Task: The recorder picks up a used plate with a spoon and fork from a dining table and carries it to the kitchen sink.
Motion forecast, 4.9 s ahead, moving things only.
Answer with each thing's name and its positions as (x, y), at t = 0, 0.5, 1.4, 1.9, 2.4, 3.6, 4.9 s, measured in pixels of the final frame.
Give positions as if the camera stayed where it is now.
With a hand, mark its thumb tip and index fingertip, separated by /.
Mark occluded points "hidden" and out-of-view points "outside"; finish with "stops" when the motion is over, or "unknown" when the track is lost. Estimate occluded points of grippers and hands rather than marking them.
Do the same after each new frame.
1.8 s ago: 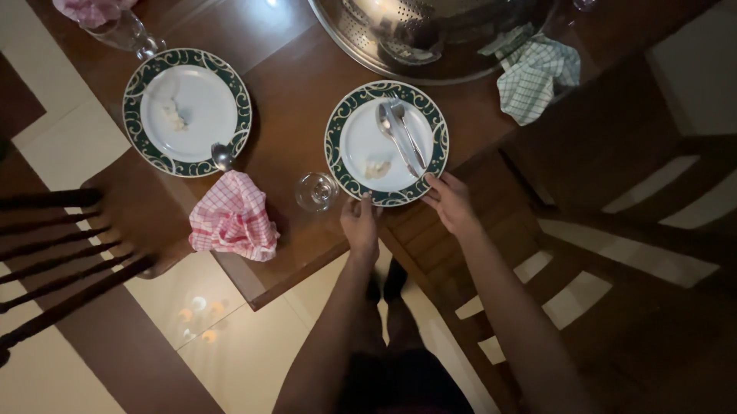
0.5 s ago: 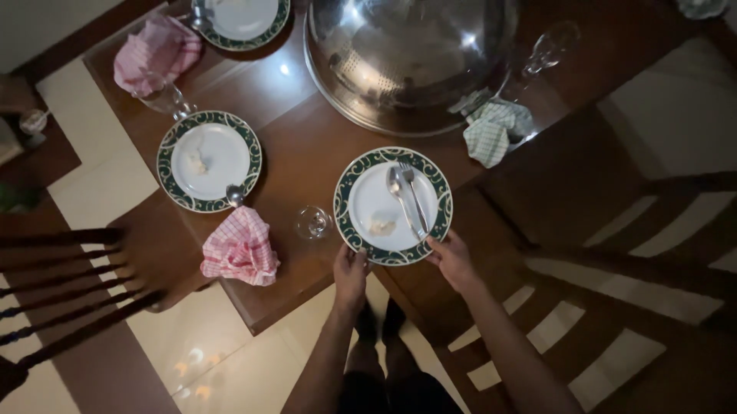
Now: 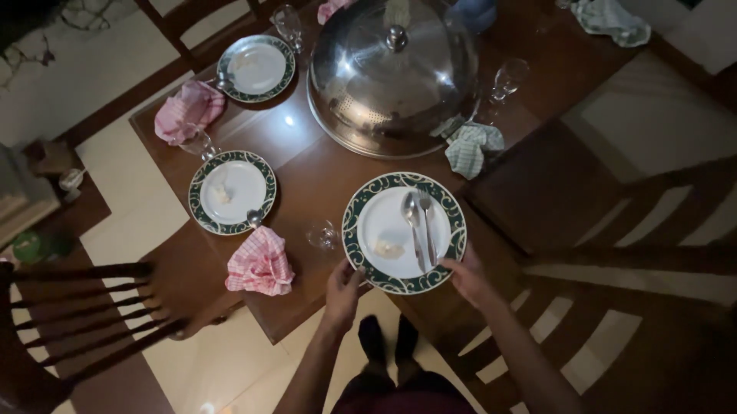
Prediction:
white plate with green patterned rim: (404, 232) (403, 253) (420, 267) (433, 268) (471, 280) (521, 352) outside
metal spoon: (415, 229) (415, 252) (432, 269) (444, 271) (482, 286) (533, 366) outside
metal fork: (428, 229) (432, 254) (452, 275) (464, 278) (502, 299) (546, 394) outside
pale food scrap: (386, 248) (378, 263) (391, 267) (399, 265) (438, 269) (496, 319) outside
left hand: (363, 269)/(365, 255) (343, 275)/(349, 259) (351, 265)/(364, 251) (367, 264)/(376, 251) (406, 260)/(414, 245) (463, 292)/(480, 284) (511, 377)/(525, 365)
right hand: (442, 259)/(443, 235) (455, 251)/(456, 230) (477, 282)/(483, 261) (493, 288)/(499, 265) (533, 315)/(537, 300) outside/(591, 413) outside

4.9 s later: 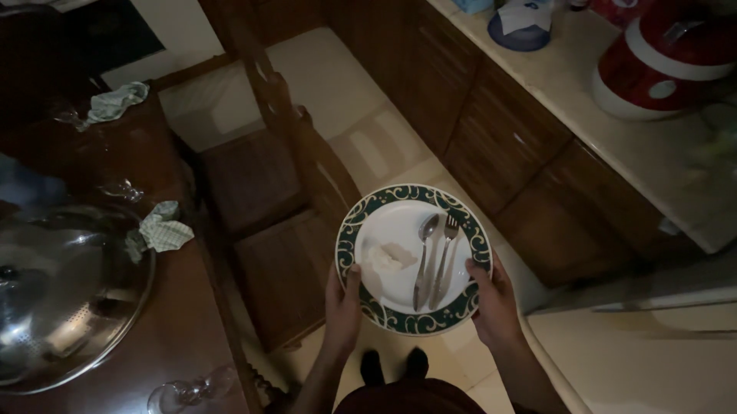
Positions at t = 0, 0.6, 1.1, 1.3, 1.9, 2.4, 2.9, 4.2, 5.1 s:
white plate with green patterned rim: (413, 260) (425, 243) (436, 209) (436, 190) (436, 140) (434, 105) (406, 65) (351, 17) outside
metal spoon: (424, 258) (434, 242) (445, 208) (446, 188) (444, 139) (443, 103) (413, 63) (357, 14) outside
metal fork: (442, 262) (454, 244) (464, 211) (463, 192) (460, 140) (457, 102) (425, 61) (368, 10) outside
pale food scrap: (385, 259) (394, 243) (409, 207) (409, 189) (413, 140) (415, 108) (386, 69) (339, 24) outside
left hand: (352, 265)/(355, 252) (365, 250)/(364, 236) (380, 215)/(381, 208) (382, 194)/(383, 192) (391, 137)/(395, 139) (395, 103)/(390, 104) (369, 61)/(359, 67) (322, 16)/(319, 21) outside/(272, 2)
right hand: (470, 263)/(471, 240) (482, 246)/(480, 230) (490, 210)/(490, 194) (488, 193)/(488, 181) (482, 147)/(480, 143) (478, 105)/(474, 109) (444, 64)/(442, 66) (384, 13)/(381, 16) outside

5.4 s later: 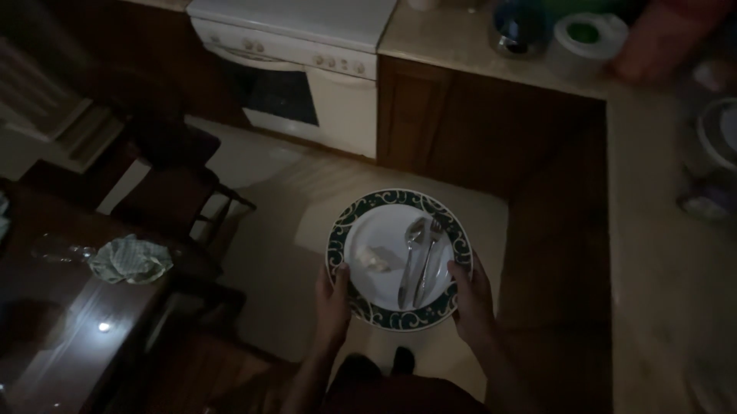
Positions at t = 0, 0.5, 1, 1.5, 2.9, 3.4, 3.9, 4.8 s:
white plate with green patterned rim: (400, 259) (377, 198) (359, 173) (347, 142) (271, 77) (239, 53) (202, 29) (188, 3)
metal spoon: (409, 260) (386, 197) (367, 171) (354, 139) (277, 74) (245, 51) (208, 27) (194, 1)
metal fork: (426, 262) (401, 198) (383, 171) (368, 137) (288, 71) (256, 47) (219, 23) outside
pale food scrap: (372, 259) (353, 201) (337, 176) (326, 146) (252, 84) (221, 60) (185, 36) (171, 8)
left hand: (342, 264)/(347, 254) (324, 207)/(326, 198) (312, 184)/(319, 190) (303, 155)/(301, 150) (234, 89)/(235, 89) (204, 65)/(205, 66) (162, 33)/(165, 38) (148, 3)/(149, 6)
right hand: (452, 265)/(457, 244) (424, 197)/(425, 185) (404, 165)/(402, 157) (389, 132)/(385, 126) (304, 65)/(303, 60) (270, 39)/(269, 36) (236, 22)/(236, 19) outside/(223, 1)

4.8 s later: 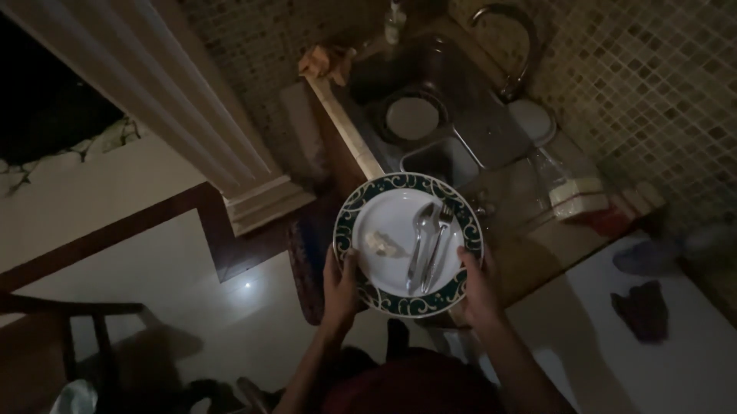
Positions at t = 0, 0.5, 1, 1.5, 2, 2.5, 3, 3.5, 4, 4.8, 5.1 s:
white plate with green patterned rim: (409, 245) (373, 169) (355, 132) (368, 130) (368, 112) (355, 107) (348, 103) (348, 116) (344, 115) (339, 116) (343, 127)
metal spoon: (418, 245) (381, 171) (362, 135) (373, 132) (374, 116) (358, 111) (350, 107) (350, 120) (338, 106) (344, 112) (352, 84)
metal fork: (435, 248) (396, 174) (374, 140) (384, 139) (383, 123) (363, 120) (354, 117) (354, 130) (331, 135) (328, 135) (340, 145)
pale food scrap: (379, 244) (347, 167) (334, 128) (349, 123) (354, 104) (341, 93) (337, 90) (338, 102) (336, 102) (332, 103) (336, 115)
left hand: (350, 250)/(349, 233) (320, 165)/(322, 155) (304, 119)/(310, 111) (322, 113)/(329, 109) (326, 94)/(331, 95) (320, 77)/(332, 84) (318, 74)/(331, 81) (316, 84)/(325, 88) (315, 83)/(326, 88) (314, 84)/(326, 90) (318, 96)/(328, 100)
right hand: (463, 251)/(462, 236) (421, 180)/(422, 176) (397, 148)/(402, 145) (405, 147)/(410, 146) (401, 132)/(409, 131) (376, 133)/(384, 135) (364, 126)/(374, 130) (372, 104)/(390, 106) (344, 95)/(355, 102) (350, 103)/(351, 112) (349, 92)/(349, 94)

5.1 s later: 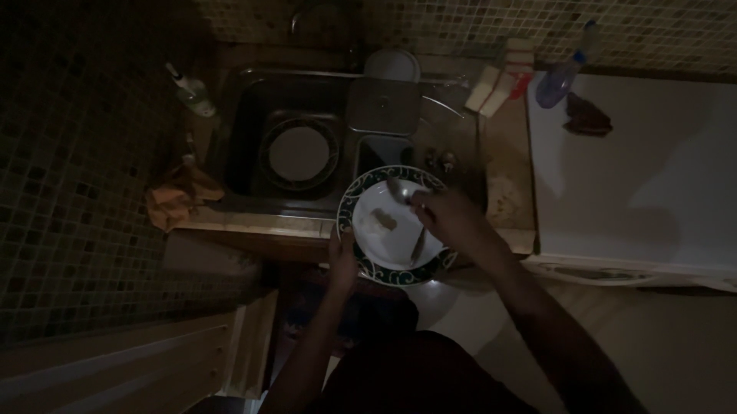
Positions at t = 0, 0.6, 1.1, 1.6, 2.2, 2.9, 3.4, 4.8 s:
white plate with green patterned rim: (398, 225) (396, 222) (398, 225) (400, 230) (398, 227) (395, 229) (382, 216) (361, 208)
metal spoon: (409, 200) (400, 234) (394, 231) (393, 208) (401, 201) (411, 193) (432, 176) hidden
metal fork: (419, 241) (424, 213) (424, 208) (416, 249) (418, 238) (416, 241) (407, 221) (385, 205)
pale food scrap: (378, 222) (374, 221) (374, 218) (373, 197) hidden hidden hidden hidden
left hand: (347, 229)/(348, 217) (345, 226)/(338, 220) (347, 227)/(344, 217) (350, 228)/(350, 218) (349, 228)/(349, 218) (344, 231)/(346, 222) (330, 230)/(327, 222) (313, 221)/(311, 212)
right hand: (419, 211)/(417, 211) (406, 248)/(404, 248) (401, 239)/(406, 240) (398, 215)/(397, 212) (403, 175)/(402, 173) (413, 197)/(409, 192) (434, 186)/(432, 175) (434, 196)/(438, 186)

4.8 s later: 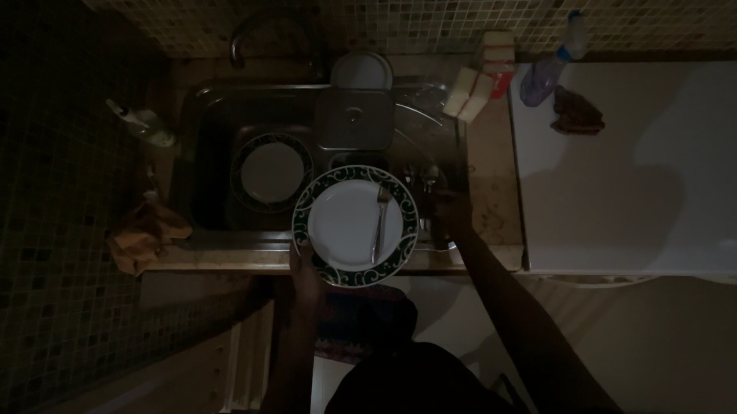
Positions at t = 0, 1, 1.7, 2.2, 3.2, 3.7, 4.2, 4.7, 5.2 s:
white plate with green patterned rim: (355, 224) (352, 227) (365, 224) (374, 224) (343, 220) (344, 213) stops
metal fork: (380, 222) (376, 226) (389, 226) (398, 229) (419, 194) (423, 185) (420, 182) (418, 177) (418, 176)
left hand: (304, 241)/(302, 228) (302, 243)/(300, 230) (317, 240)/(313, 224) (321, 236)/(324, 223) (296, 241)/(294, 227) (294, 230)/(291, 218) stops
right hand: (430, 205)/(435, 195) (427, 197)/(432, 192) (418, 191)/(423, 187) (391, 220)/(400, 222) (420, 190)/(421, 178) (424, 195)/(425, 185) (418, 190)/(421, 180) (453, 203)/(456, 191) (468, 213)/(471, 200)

